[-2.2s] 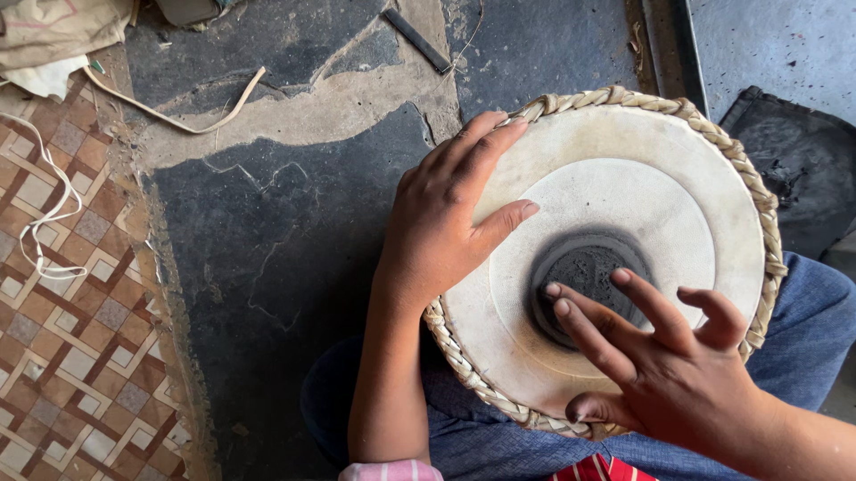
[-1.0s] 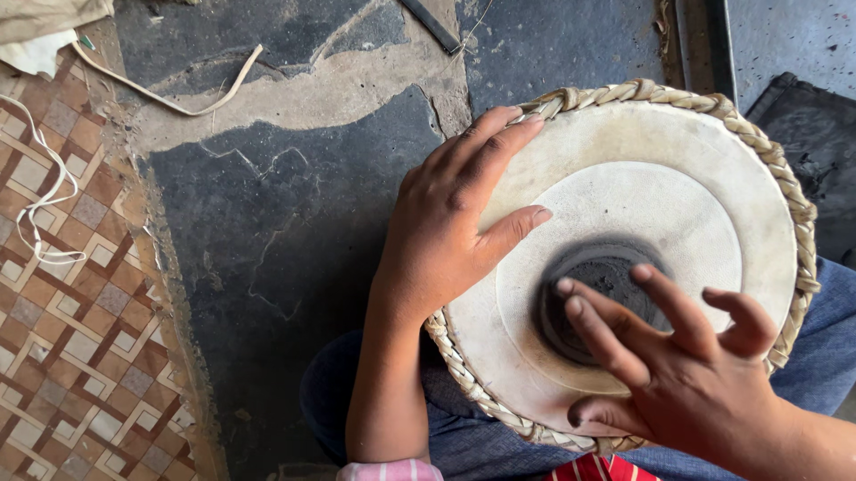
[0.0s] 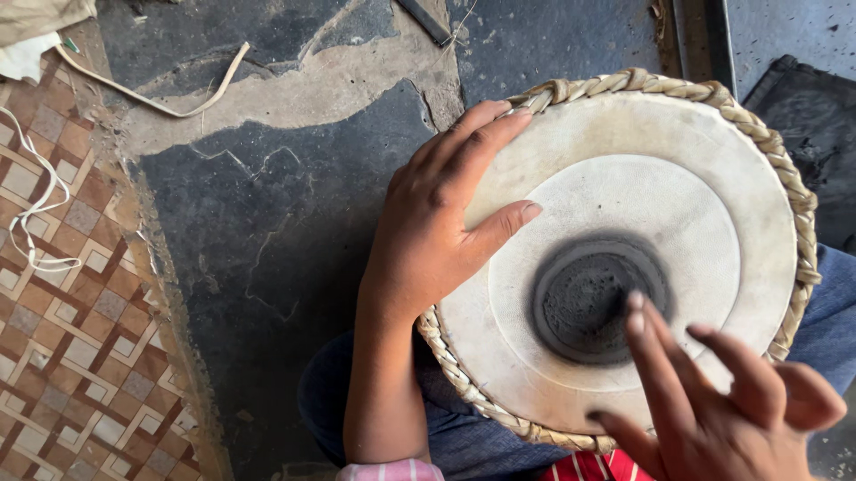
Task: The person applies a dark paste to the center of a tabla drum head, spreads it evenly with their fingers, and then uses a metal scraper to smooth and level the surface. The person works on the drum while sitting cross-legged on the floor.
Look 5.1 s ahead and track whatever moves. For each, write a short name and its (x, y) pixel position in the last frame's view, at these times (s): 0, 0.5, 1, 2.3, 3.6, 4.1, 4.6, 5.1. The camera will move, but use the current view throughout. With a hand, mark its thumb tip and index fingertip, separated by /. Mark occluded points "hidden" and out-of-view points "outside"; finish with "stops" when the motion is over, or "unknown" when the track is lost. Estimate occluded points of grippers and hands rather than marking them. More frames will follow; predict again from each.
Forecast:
tabla drum with braided rim: (617, 261) (615, 259) (592, 267) (547, 243) (550, 263) (538, 252) stops
left hand: (538, 207)/(519, 115) (537, 207)/(521, 114) (512, 194)/(510, 135) (609, 427)/(576, 385) (622, 453)/(586, 400) outside/(722, 466) (680, 421)/(704, 405) (691, 408)/(710, 390)
right hand: (593, 397)/(643, 307) (594, 392)/(619, 293) outside/(673, 416) outside outside (805, 301)/outside (809, 296)/outside (812, 295)/outside

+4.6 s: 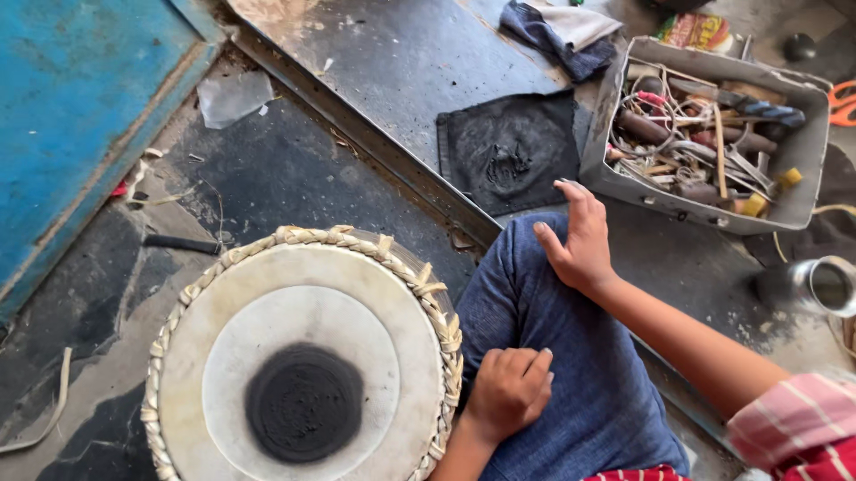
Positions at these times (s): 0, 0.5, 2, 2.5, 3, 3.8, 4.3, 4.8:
smooth black polishing stone: hidden hidden hidden outside outside (318, 468) hidden hidden
left hand: (552, 382)/(551, 357) (543, 367)/(539, 344) (493, 413)/(496, 397) outside/(328, 477) (349, 480)/(320, 450) (338, 441)/(301, 438) (335, 438)/(306, 439) (353, 444)/(339, 437)
right hand: (541, 228)/(564, 186) (545, 224)/(560, 185) (551, 218)/(562, 188) (572, 234)/(580, 206) (629, 240)/(636, 234) (646, 252)/(654, 249) (627, 235)/(636, 234) (603, 224)/(613, 224)

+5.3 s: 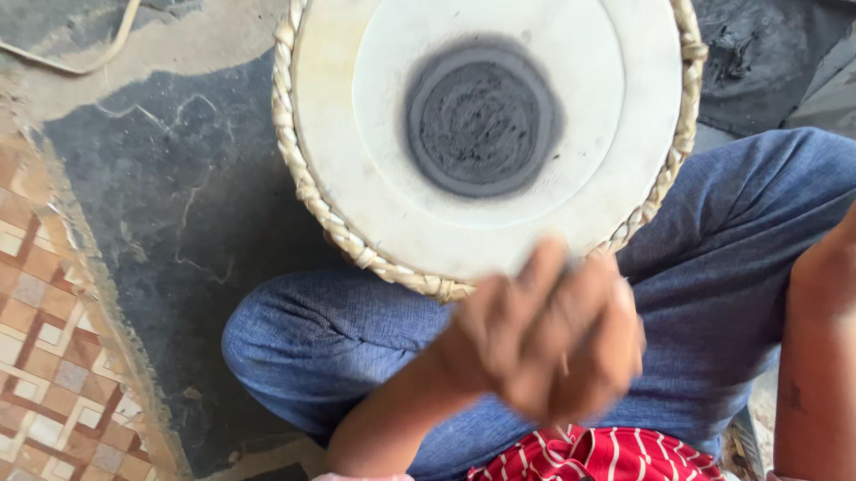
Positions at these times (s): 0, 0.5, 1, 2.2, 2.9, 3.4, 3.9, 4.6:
flexible metal scraper strip: hidden (775, 83) (712, 113) (852, 328) (783, 315) (753, 309) (777, 350) (771, 332)
left hand: (616, 300)/(610, 297) (583, 298)/(598, 281) (611, 290)/(616, 279) (690, 305)/(691, 301) (612, 302)/(621, 291) (590, 302)/(606, 297) (618, 301)/(620, 307) (599, 298)/(608, 296)
right hand: (815, 194)/(811, 202) outside (709, 135)/(716, 113) outside (812, 403)/(748, 369) (780, 399)/(746, 356) (769, 289)/(745, 271) (767, 270)/(709, 238)

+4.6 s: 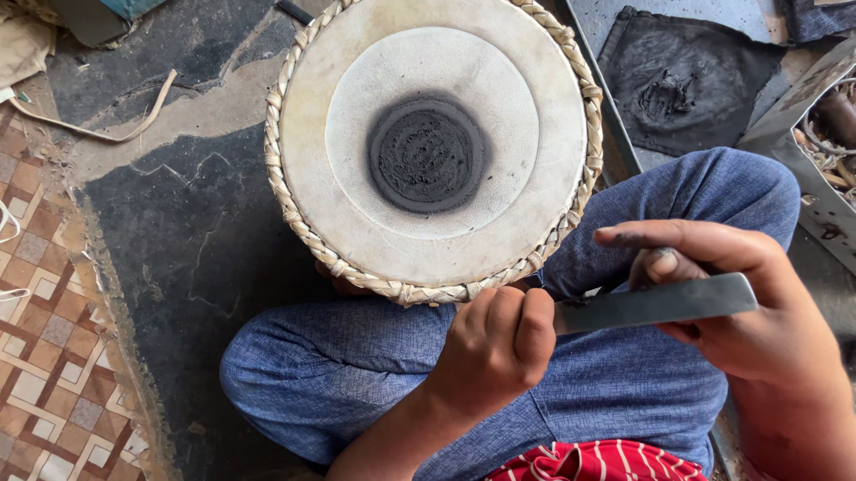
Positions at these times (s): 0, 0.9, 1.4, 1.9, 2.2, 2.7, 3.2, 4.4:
flexible metal scraper strip: (649, 305) (635, 264) (663, 285) (671, 271) (608, 335) (460, 148) (439, 85) (463, 90)
left hand: (532, 297)/(534, 291) (598, 344)/(582, 312) (619, 357)/(622, 304) (613, 354)/(636, 305) (601, 382)/(602, 316) (358, 223)/(346, 185) (339, 153)/(336, 123) (372, 154)/(372, 149)
right hand: (653, 258)/(613, 238) (638, 273)/(628, 292) (767, 57)/(777, 54) (760, 62)/(759, 54) (676, 330)/(651, 275) (628, 192)/(605, 156) (583, 141)/(542, 103) (603, 171)/(569, 132)

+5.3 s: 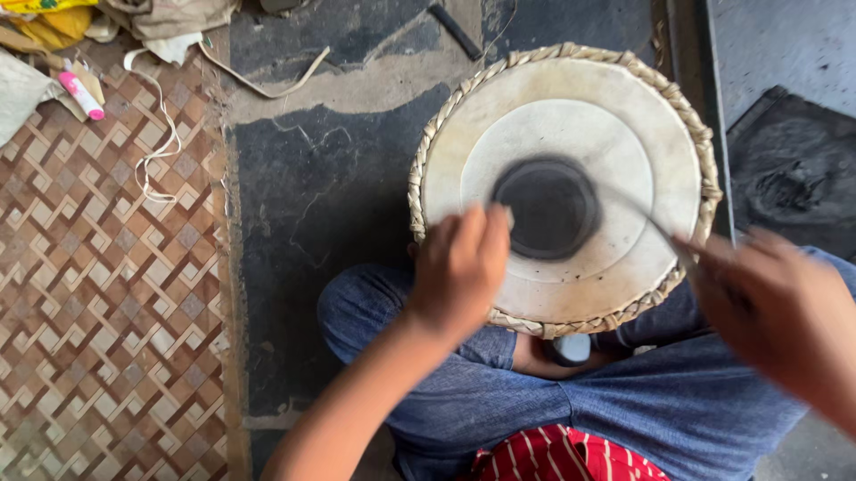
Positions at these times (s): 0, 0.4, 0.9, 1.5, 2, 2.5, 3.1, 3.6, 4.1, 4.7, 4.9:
flexible metal scraper strip: (595, 187) (584, 264) (587, 264) (591, 178) (596, 166) (606, 160) (614, 181) (616, 192) (619, 207) (785, 209) (787, 198)
left hand: (500, 229)/(498, 215) (491, 295)/(491, 296) (495, 294)/(489, 303) (488, 231)/(479, 241) (502, 205)/(491, 218) (509, 196)/(494, 204) (511, 205)/(501, 214) (516, 214)/(503, 225) (526, 219)/(519, 226) (599, 323)/(588, 324) (638, 343)/(625, 343)
right hand: (701, 284)/(681, 236) (694, 343)/(661, 290) (695, 327)/(662, 278) (708, 281)/(684, 236) (713, 258)/(693, 223) (721, 261)/(695, 219) (696, 268)/(667, 236) (697, 277)/(667, 241) (705, 284)/(698, 278) (715, 330)/(702, 296) (639, 352)/(629, 349)

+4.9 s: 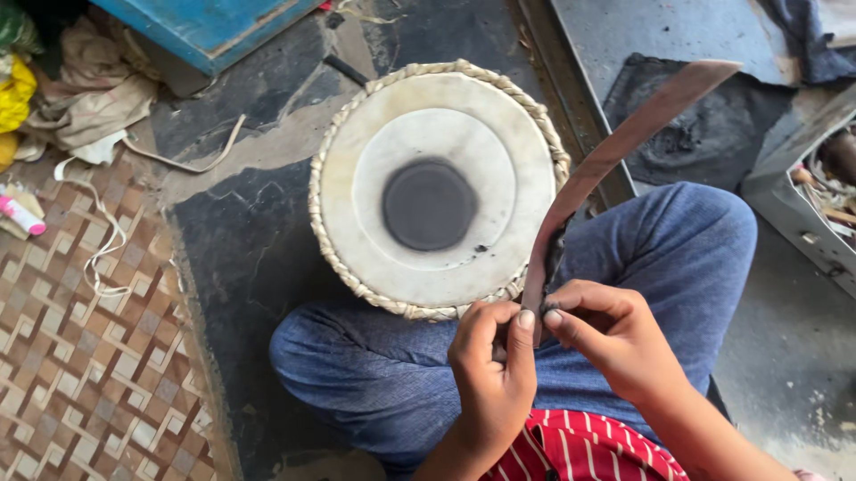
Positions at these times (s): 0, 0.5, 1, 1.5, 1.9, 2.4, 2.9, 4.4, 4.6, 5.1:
flexible metal scraper strip: (602, 158) (644, 192) (672, 208) (691, 206) (669, 154) (444, 208) (366, 136) (375, 130) (371, 130) (373, 142)
left hand: (527, 311)/(520, 314) (547, 310)/(542, 310) (559, 321)/(559, 297) (576, 320)/(575, 301) (600, 257)/(596, 249) (460, 307)/(451, 302) (361, 236)/(356, 236) (372, 232)/(369, 231) stops
right hand: (548, 320)/(542, 321) (570, 320)/(569, 318) (594, 297)/(596, 299) (639, 250)/(635, 244) (731, 168)/(734, 172) (687, 139)/(700, 148) (721, 141)/(712, 126) (684, 199)/(659, 174) (496, 258)/(487, 232) (496, 242)/(491, 232)

